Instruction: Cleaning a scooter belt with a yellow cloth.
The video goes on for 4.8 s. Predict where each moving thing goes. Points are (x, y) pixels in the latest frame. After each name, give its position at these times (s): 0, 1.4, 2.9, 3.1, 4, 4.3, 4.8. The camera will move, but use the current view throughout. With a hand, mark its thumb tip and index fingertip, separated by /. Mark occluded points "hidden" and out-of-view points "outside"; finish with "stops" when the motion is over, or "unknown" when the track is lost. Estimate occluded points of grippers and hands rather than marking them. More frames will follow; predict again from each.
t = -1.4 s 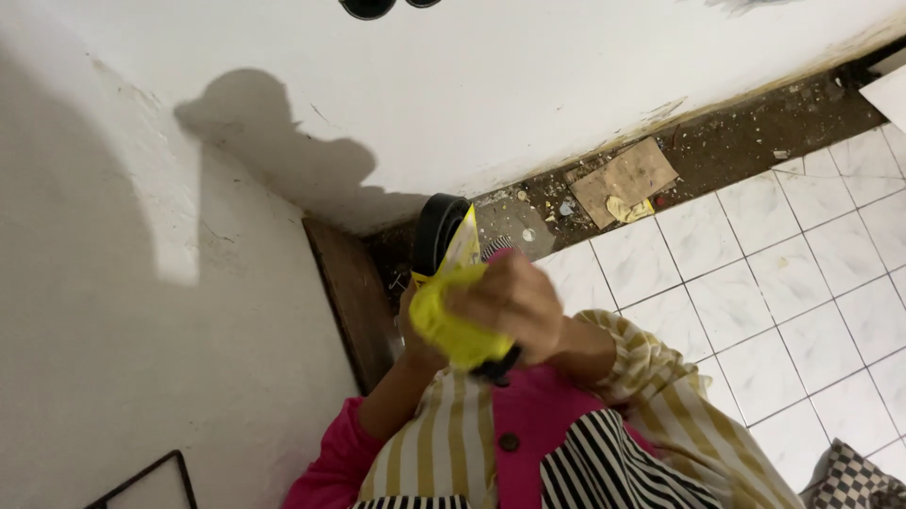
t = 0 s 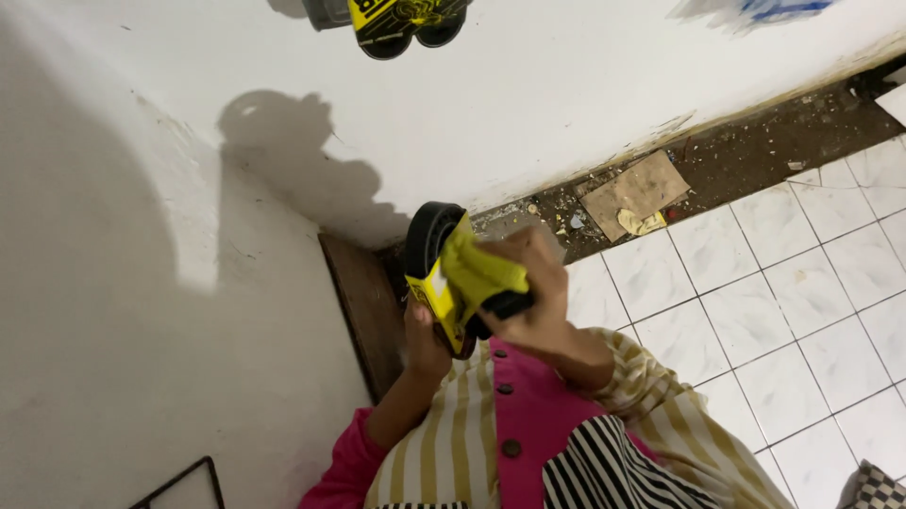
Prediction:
black scooter belt in yellow sleeve: (440, 279) (451, 254) (443, 263) (450, 274) (426, 277) (404, 274) (396, 281)
yellow and black cloth: (483, 276) (474, 316) (481, 335) (510, 284) (512, 285) (482, 331) (502, 294)
left hand: (419, 313)/(430, 277) (433, 308)/(441, 271) (400, 295)/(433, 269) (409, 298)/(440, 271) (386, 307)/(408, 267) (370, 306)/(392, 254) (358, 318)/(378, 259)
right hand: (470, 287)/(480, 245) (470, 333)/(471, 287) (482, 358)/(475, 306) (497, 302)/(506, 266) (503, 300)/(508, 258) (488, 359)/(475, 315) (489, 319)/(492, 276)

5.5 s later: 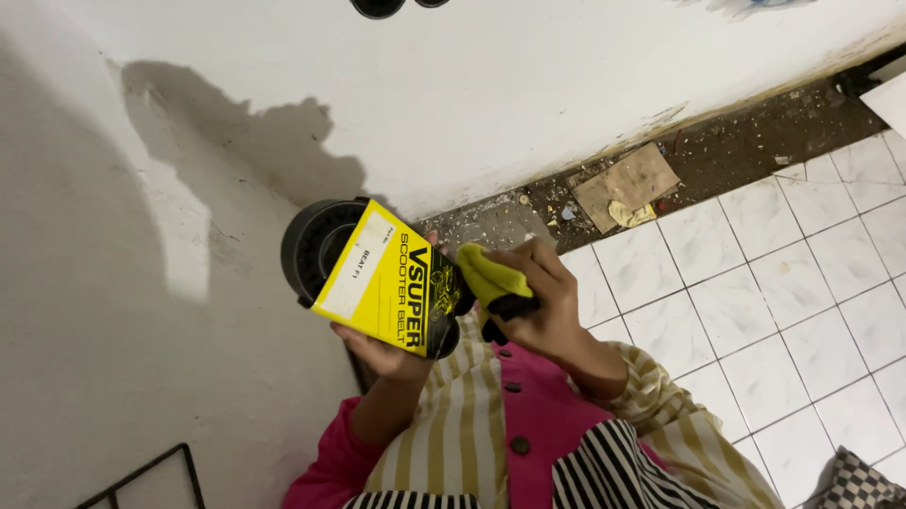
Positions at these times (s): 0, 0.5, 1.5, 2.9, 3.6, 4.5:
black scooter belt in yellow sleeve: (374, 279) (362, 276) (372, 265) (369, 273) (395, 267) (423, 264)
yellow and black cloth: (495, 283) (466, 352) (472, 337) (475, 320) (500, 292) (489, 277)
left hand: (335, 320)/(354, 249) (323, 327)/(344, 249) (339, 315)/(356, 237) (341, 318)/(352, 250) (364, 305)/(376, 262) (376, 279)/(423, 244)
right hand: (489, 292)/(486, 251) (463, 361)/(453, 328) (464, 345)/(455, 313) (481, 343)/(467, 297) (485, 301)/(486, 271) (491, 299)/(482, 251)

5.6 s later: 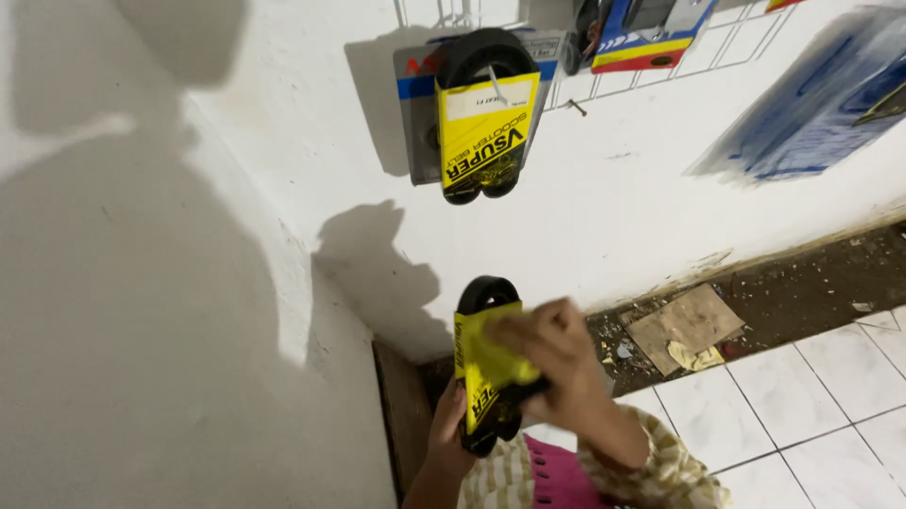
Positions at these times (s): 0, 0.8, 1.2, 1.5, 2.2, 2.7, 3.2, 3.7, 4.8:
black scooter belt in yellow sleeve: (487, 365) (434, 340) (467, 354) (482, 356) (486, 355) (483, 363) (489, 363) (493, 360) (491, 375)
yellow and black cloth: (504, 356) (480, 430) (503, 385) (510, 372) (512, 390) (523, 354) (532, 345) (523, 381) (556, 337)
left hand: (474, 401)/(481, 370) (417, 373)/(448, 348) (444, 390)/(471, 365) (476, 397)/(481, 362) (468, 400)/(483, 362) (468, 405)/(480, 364) (476, 405)/(481, 356) (481, 410)/(488, 364) (469, 414)/(482, 372)
right hand: (492, 371)/(486, 336) (468, 439)/(458, 418) (492, 386)/(488, 370) (491, 375)/(497, 344) (495, 379)/(499, 363) (503, 366)/(510, 334) (508, 354)/(521, 318) (508, 379)/(513, 355) (539, 343)/(551, 304)

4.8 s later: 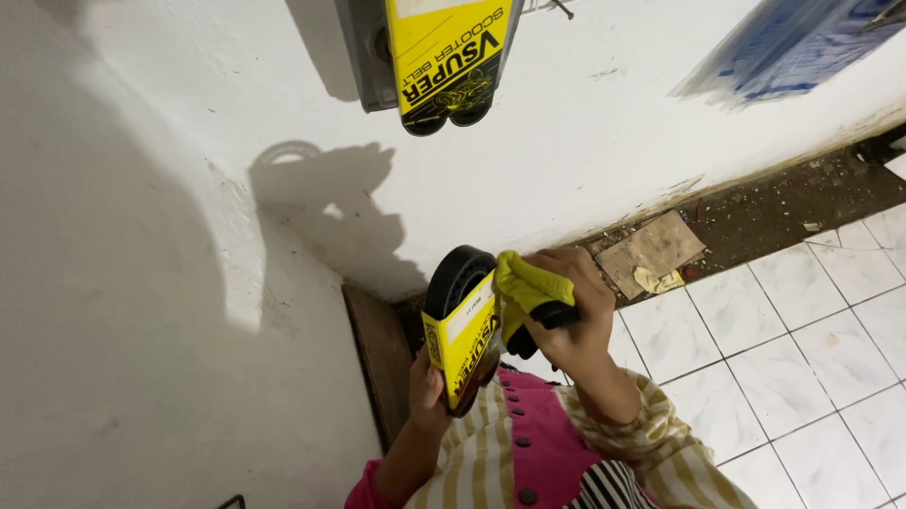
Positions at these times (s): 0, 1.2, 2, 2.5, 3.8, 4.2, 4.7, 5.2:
black scooter belt in yellow sleeve: (463, 331) (454, 327) (473, 328) (455, 310) (432, 309) (466, 305) (457, 308) (437, 304)
yellow and black cloth: (531, 294) (527, 302) (535, 302) (499, 362) (524, 305) (572, 326) (513, 408) (501, 412)
left hand: (440, 372)/(454, 327) (426, 367)/(445, 326) (449, 361)/(468, 329) (426, 351)/(445, 317) (394, 345)/(422, 307) (443, 326)/(445, 290) (447, 320)/(434, 280) (426, 308)/(408, 277)
right hand: (512, 301)/(526, 259) (508, 309)/(520, 274) (511, 324)/(522, 293) (489, 389)/(484, 337) (515, 319)/(516, 290) (552, 333)/(558, 300) (510, 415)/(498, 385) (508, 452)/(480, 402)

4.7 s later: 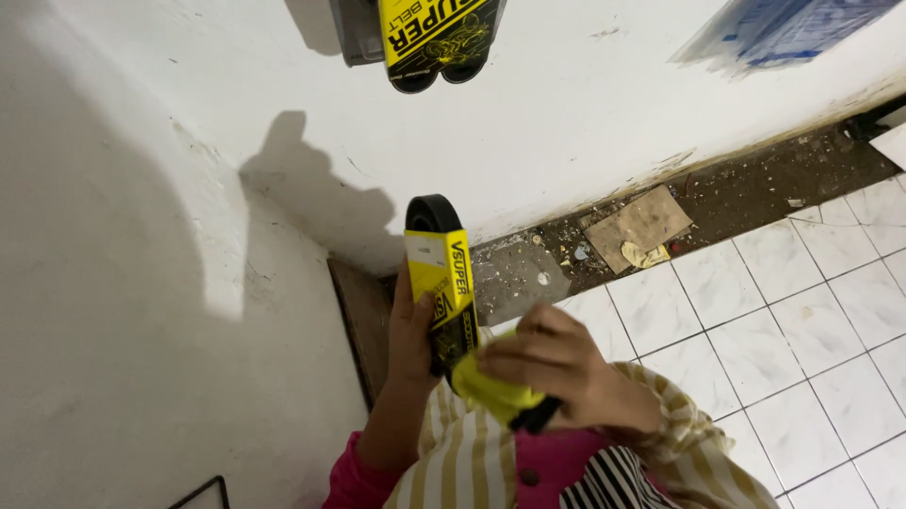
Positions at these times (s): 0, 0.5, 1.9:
black scooter belt in yellow sleeve: (442, 287) (421, 284) (450, 309)
yellow and black cloth: (501, 387) (488, 393) (523, 336)
left hand: (431, 299)/(417, 259) (409, 288)/(390, 256) (437, 315)/(419, 263)
right hand: (497, 395)/(485, 365) (496, 433)/(467, 383) (515, 370)/(500, 315)

